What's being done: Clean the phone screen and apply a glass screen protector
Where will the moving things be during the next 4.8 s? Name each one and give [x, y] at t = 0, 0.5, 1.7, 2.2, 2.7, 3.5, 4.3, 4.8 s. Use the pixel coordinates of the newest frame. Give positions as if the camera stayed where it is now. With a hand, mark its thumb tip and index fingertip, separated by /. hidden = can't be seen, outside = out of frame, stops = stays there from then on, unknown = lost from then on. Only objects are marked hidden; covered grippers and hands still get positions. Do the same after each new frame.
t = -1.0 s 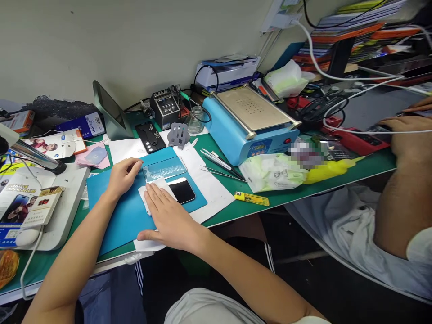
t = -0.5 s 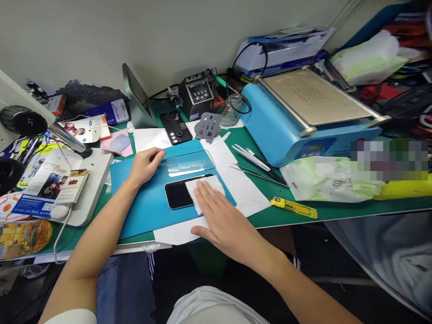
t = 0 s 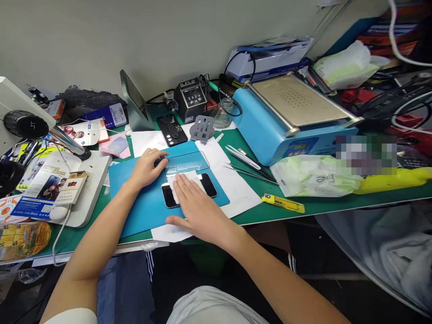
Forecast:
white cleaning wipe: [185, 184] [182, 195] [185, 188] [190, 198] [223, 162] [230, 167] stops
clear glass screen protector: [186, 163] [186, 163] [186, 163] [186, 163] [186, 163] [184, 164] [192, 179] [191, 189]
left hand: [166, 160]/[169, 157] [169, 164]/[170, 156] [172, 174]/[175, 152] [171, 174]/[177, 152] [169, 172]/[180, 153] [179, 176]/[183, 161] [187, 196]/[186, 171] [179, 219]/[174, 176]
right hand: [165, 219]/[171, 181] [168, 236]/[171, 195] [161, 221]/[170, 184] [196, 211]/[180, 209] [227, 153]/[220, 148] [213, 169]/[206, 172] [208, 190]/[204, 163] [211, 196]/[203, 171]

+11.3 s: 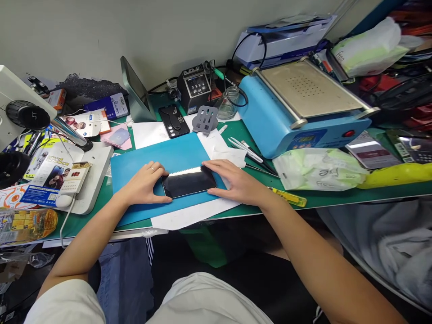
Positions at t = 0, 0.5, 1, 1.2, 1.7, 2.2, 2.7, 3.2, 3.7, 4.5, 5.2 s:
white cleaning wipe: [229, 158] [229, 158] [229, 158] [229, 158] [230, 162] [188, 179] [203, 176] [206, 176] [192, 179] [191, 172] [185, 176]
right hand: [207, 189]/[200, 163] [216, 176]/[203, 164] [217, 175]/[203, 163] [211, 181]/[201, 165] [220, 160]/[217, 159] [188, 190]/[184, 192] [199, 187]/[191, 183] [207, 188]/[196, 183] [196, 194]/[180, 187] [194, 185]/[178, 181] [190, 191]/[173, 186]

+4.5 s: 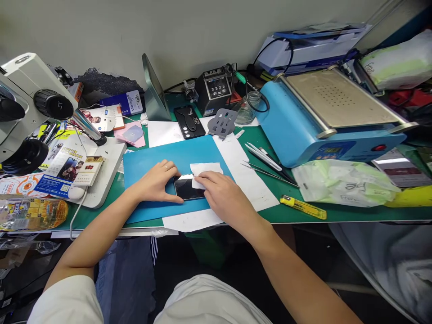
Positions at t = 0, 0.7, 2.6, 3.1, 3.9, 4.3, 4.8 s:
white cleaning wipe: [206, 173] [199, 177] [190, 180] stops
smartphone with pink timer screen: hidden hidden hidden [245, 139] [245, 98] [232, 98] [230, 101]
left hand: [185, 205]/[181, 180] [185, 206]/[181, 181] [185, 192]/[187, 179] [186, 195]/[188, 180] stops

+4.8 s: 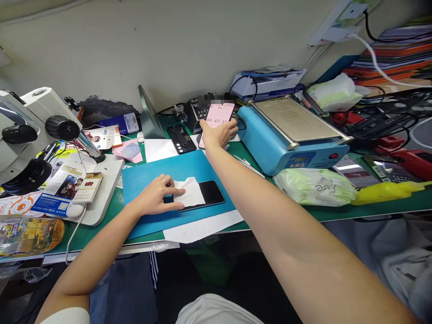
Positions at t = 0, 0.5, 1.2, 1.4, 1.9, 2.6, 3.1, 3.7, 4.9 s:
white cleaning wipe: [189, 192] [189, 191] [190, 190] [193, 194] [191, 194] [198, 193] [208, 191] [204, 192] [182, 191]
left hand: [186, 208]/[186, 192] [186, 207]/[186, 192] [191, 210]/[193, 194] [195, 220]/[200, 195] [195, 222]/[199, 198] [203, 232]/[207, 195] [214, 228]/[217, 192] [209, 231]/[212, 195] [193, 228]/[192, 198]

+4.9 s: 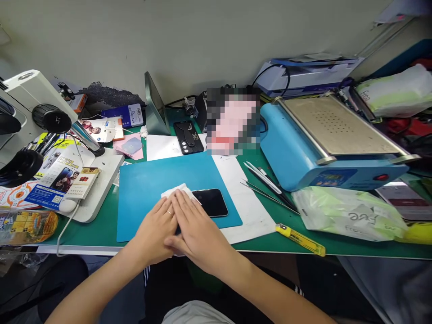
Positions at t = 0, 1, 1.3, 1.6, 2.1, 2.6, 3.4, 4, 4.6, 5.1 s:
white cleaning wipe: [180, 196] [196, 205] [190, 211] [192, 206] [202, 196] [212, 199] [204, 206] [183, 201] [189, 203] [212, 195]
left hand: [187, 238]/[190, 205] [209, 239]/[211, 208] [199, 238]/[204, 211] [201, 233]/[205, 207] [213, 229]/[219, 203] [225, 233]/[226, 204] [216, 231]/[216, 203] [190, 231]/[193, 203] [200, 234]/[205, 207] [220, 227]/[223, 201]
right hand: [163, 242]/[171, 198] [186, 252]/[189, 205] [175, 253]/[180, 208] [177, 238]/[185, 201] [189, 225]/[195, 195] [201, 228]/[206, 197] [188, 226]/[195, 196] [166, 228]/[174, 197] [178, 234]/[183, 202] [199, 221]/[203, 193]

